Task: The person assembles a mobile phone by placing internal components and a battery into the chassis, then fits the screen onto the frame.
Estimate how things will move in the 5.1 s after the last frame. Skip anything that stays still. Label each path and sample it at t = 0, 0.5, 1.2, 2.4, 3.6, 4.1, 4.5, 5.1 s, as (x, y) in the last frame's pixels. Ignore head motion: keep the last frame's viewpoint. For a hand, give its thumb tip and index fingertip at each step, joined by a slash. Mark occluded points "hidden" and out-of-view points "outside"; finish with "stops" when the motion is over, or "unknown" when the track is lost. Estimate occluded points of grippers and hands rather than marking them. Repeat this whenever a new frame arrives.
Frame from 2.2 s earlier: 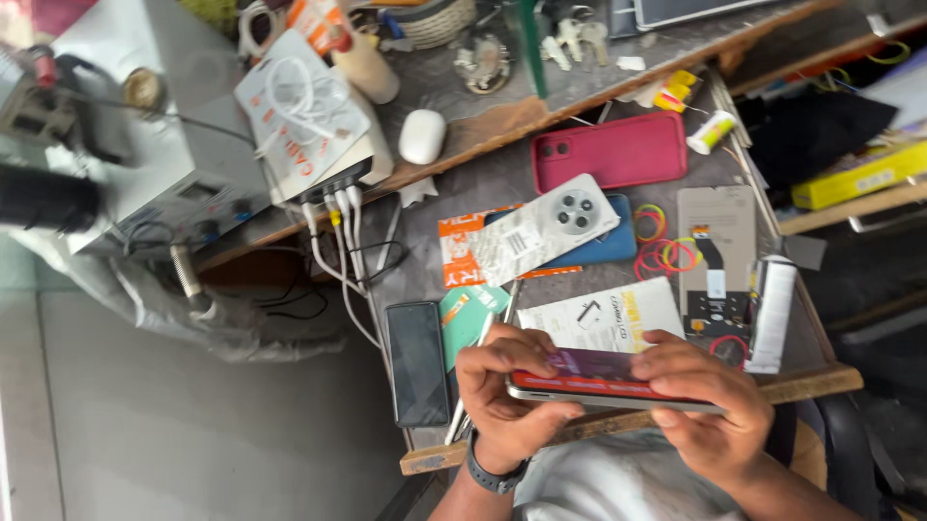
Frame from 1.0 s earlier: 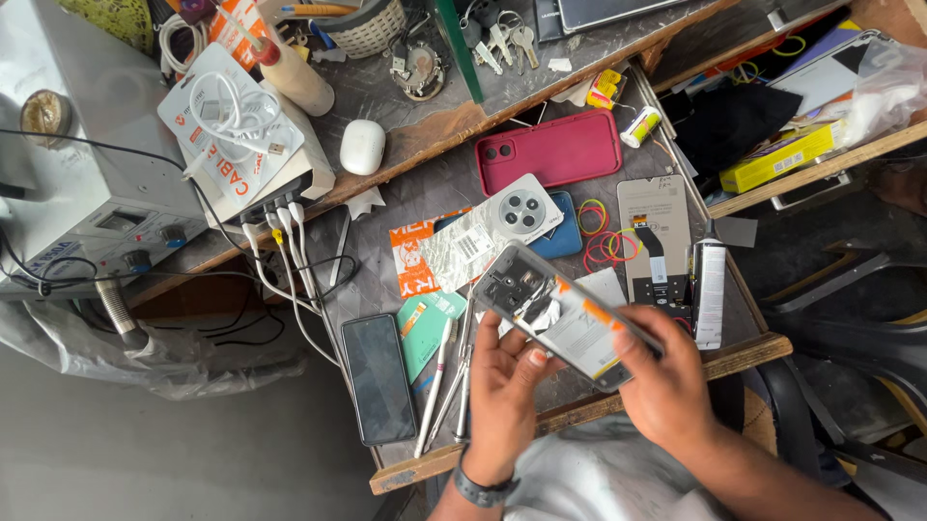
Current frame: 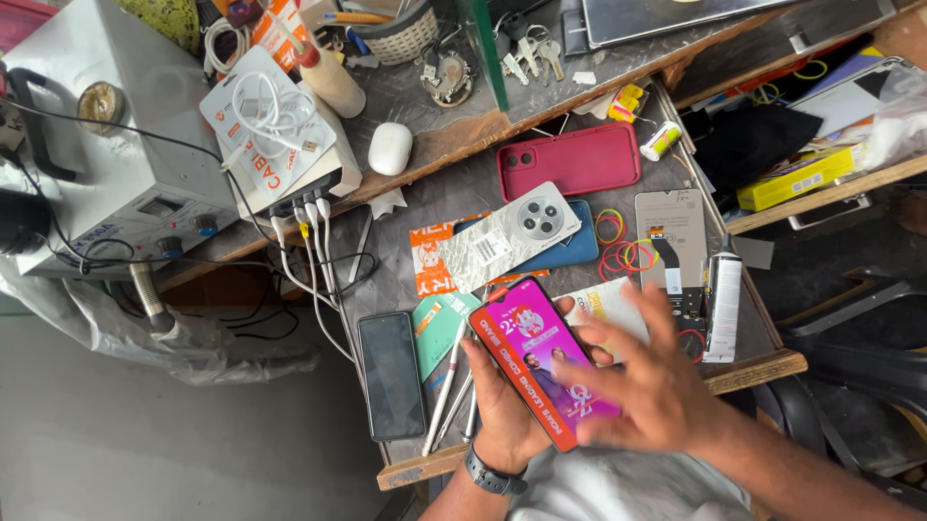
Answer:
open-backed phone with exposed battery: (543, 362) (530, 355) (572, 316) (598, 343) (567, 339) stops
silver marbled phone back panel: (510, 237) (510, 237) (510, 237) (510, 237) (455, 221) (431, 236) (428, 244) (428, 244)
blue phone case: (565, 246) (565, 246) (565, 246) (565, 246) (565, 246) (523, 235) (532, 252) (530, 267)
left hand: (456, 341)/(562, 304) (446, 332)/(555, 295) (543, 349)/(520, 289) (488, 373)/(475, 333) (432, 274)/(406, 213) (436, 295)/(392, 245) (551, 494)/(577, 461) (477, 431)/(455, 421)
right hand: (579, 437)/(559, 365) (592, 412)/(588, 340) (636, 358)/(592, 323) (621, 325)/(595, 306) (619, 364)/(560, 293) (579, 279)/(565, 250) (591, 297)/(580, 273) (614, 301)/(607, 279)

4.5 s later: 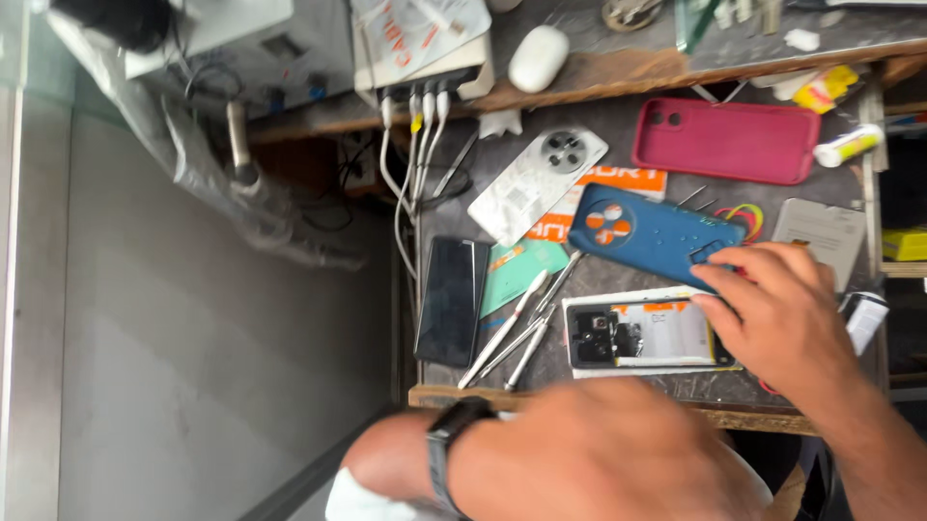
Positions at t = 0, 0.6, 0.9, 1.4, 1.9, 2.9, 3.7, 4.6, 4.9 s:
blue phone case: (656, 237) (635, 256) (642, 253) (653, 252) stops
silver precision screwdriver: (529, 352) (529, 352) (533, 332) (640, 261) (614, 251) (632, 360) (674, 332) (767, 321) (763, 322)
left hand: (641, 490)/(685, 468) (525, 398)/(507, 380) (512, 392)/(517, 356) (661, 289)/(659, 283) (624, 254)/(606, 238) (643, 362)/(623, 347) (681, 332)/(664, 310) (747, 338)/(767, 299) (737, 327)/(773, 298)
right hand: (698, 306)/(697, 277) (727, 318)/(729, 292) (736, 316)/(741, 289) (707, 333)/(713, 310) (722, 331)/(733, 312) (708, 355)/(712, 337) (704, 377)/(735, 334) (702, 380)/(724, 335) (701, 383)/(724, 336)

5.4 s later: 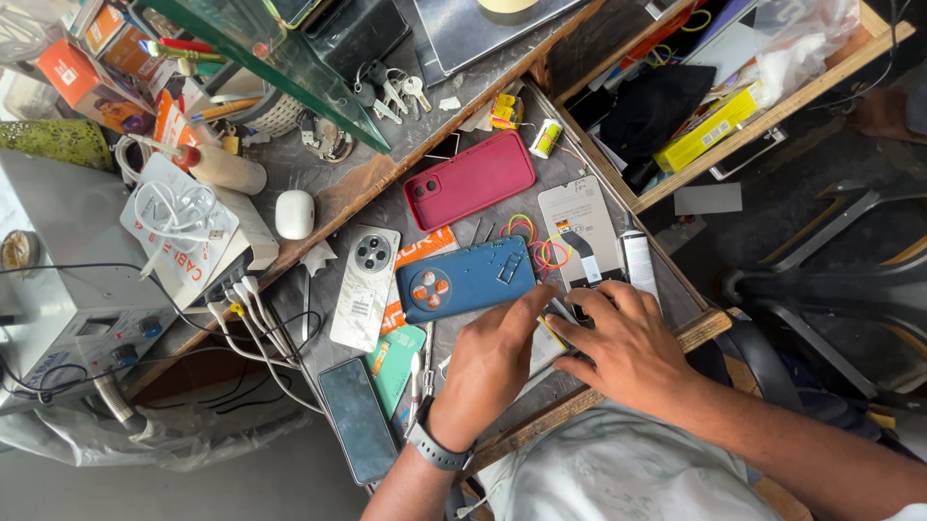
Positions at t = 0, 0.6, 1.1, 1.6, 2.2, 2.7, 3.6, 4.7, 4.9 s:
silver precision screwdriver: (539, 311) hidden hidden hidden hidden (429, 295) (481, 361) (520, 370) (536, 362)
left hand: (538, 321)/(549, 280) (539, 317)/(543, 278) (533, 320)/(552, 282) (533, 323)/(553, 285) (532, 323)/(549, 278) (438, 291)/(413, 264) (494, 369)/(457, 333) (544, 366)/(512, 341) (556, 362)/(529, 339)
right hand: (562, 364)/(554, 318) (562, 363)/(554, 318) (561, 366)/(553, 318) (561, 364)/(555, 319) (559, 363)/(553, 317) (554, 368)/(550, 322) (548, 360)/(544, 344) (575, 374)/(568, 338) (577, 373)/(572, 336)

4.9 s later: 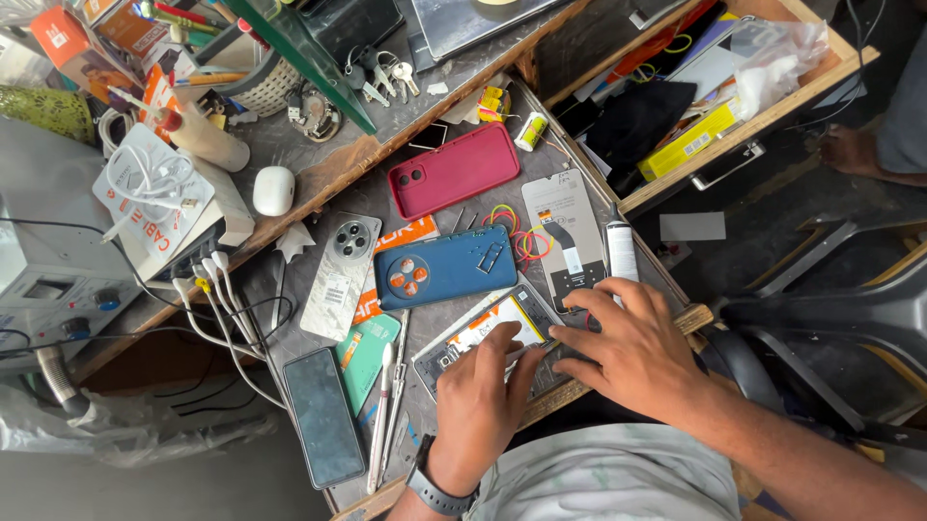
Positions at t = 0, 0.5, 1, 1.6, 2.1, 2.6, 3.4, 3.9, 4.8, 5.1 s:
silver precision screwdriver: (519, 352) hidden hidden hidden (531, 349) (534, 350) (450, 340) (448, 345) (443, 354) (422, 316)
left hand: (539, 354)/(512, 326) (560, 368)/(555, 320) (542, 373)/(561, 318) (542, 380)/(576, 330) (555, 381)/(574, 328) (557, 375)/(573, 321) (454, 371)/(458, 318) (331, 407)/(263, 396) (456, 349)/(443, 340) (456, 327)/(426, 304)
right hand: (561, 369)/(557, 331) (565, 367)/(563, 331) (564, 366)/(567, 335) (566, 364)/(568, 334) (567, 363)/(571, 335) (567, 363)/(577, 332) (559, 362)/(553, 326) (546, 357)/(540, 324) stops

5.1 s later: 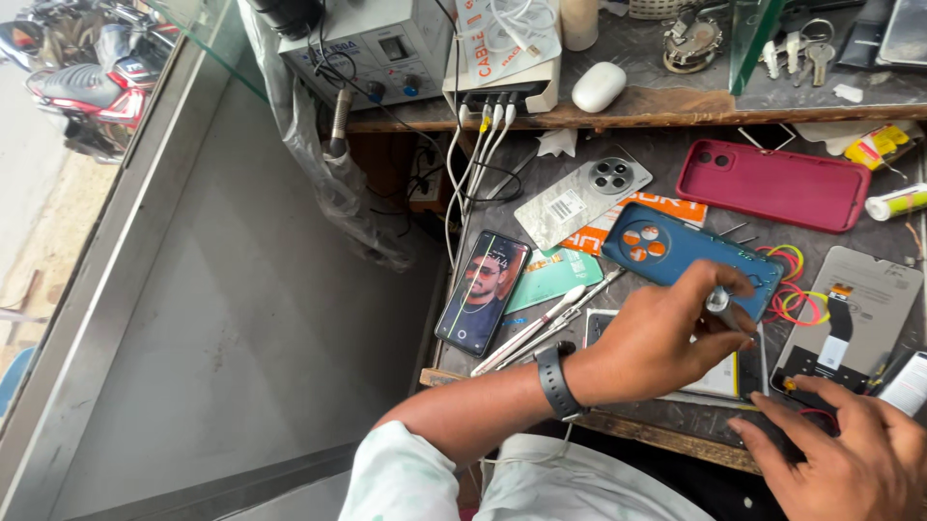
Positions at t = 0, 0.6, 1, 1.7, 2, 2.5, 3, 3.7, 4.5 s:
silver precision screwdriver: (720, 302) (733, 272) (717, 274) (701, 355) (701, 361) (701, 376) (704, 386) (720, 338) (795, 363)
left hand: (751, 340)/(737, 296) (751, 288)/(755, 258) (737, 281)/(743, 246) (709, 370)/(699, 317) (709, 379)/(698, 327) (707, 392)/(699, 349) (715, 394)/(705, 354) (744, 354)/(724, 303) (805, 384)/(814, 347)
right hand: (746, 430)/(770, 403) (760, 451)/(785, 427) (753, 451)/(780, 425) (758, 414)/(789, 395) (767, 412)/(783, 401) (768, 411)/(783, 397) (766, 414)/(780, 402) (760, 441)/(798, 414) (750, 441)/(783, 417)

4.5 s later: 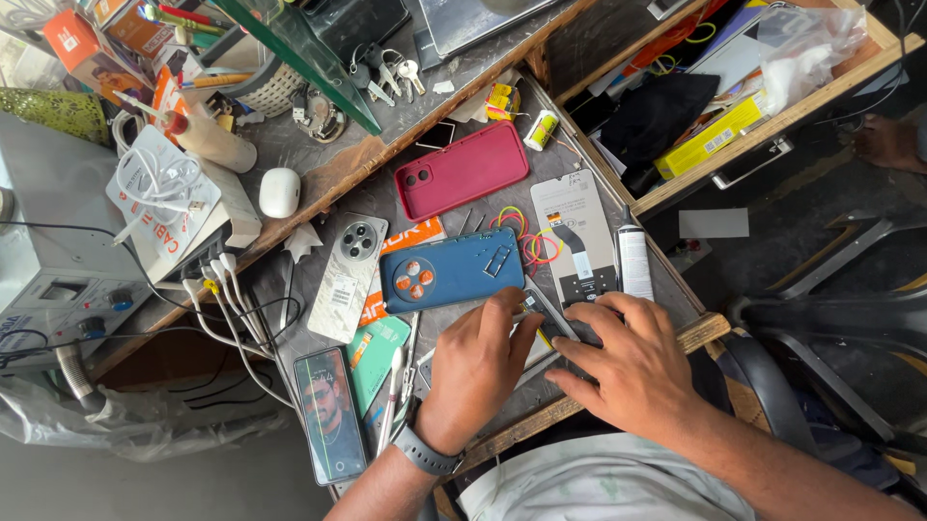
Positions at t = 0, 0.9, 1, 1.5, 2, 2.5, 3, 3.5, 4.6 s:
silver precision screwdriver: (517, 313) hidden hidden hidden hidden hidden (434, 273) (438, 282) (493, 352)
left hand: (538, 319)/(515, 294) (536, 320)/(543, 278) (530, 338)/(556, 284) (539, 336)/(555, 284) (539, 332)/(553, 277) (536, 333)/(563, 282) (451, 269)/(425, 227) (457, 279)/(424, 241) (503, 358)/(468, 322)
right hand: (553, 381)/(560, 342) (553, 382)/(560, 345) (553, 381)/(560, 344) (552, 381)/(561, 345) (553, 381)/(560, 344) (553, 382)/(560, 345) (553, 384)/(562, 349) (558, 369)/(562, 341) (552, 341)/(543, 328)

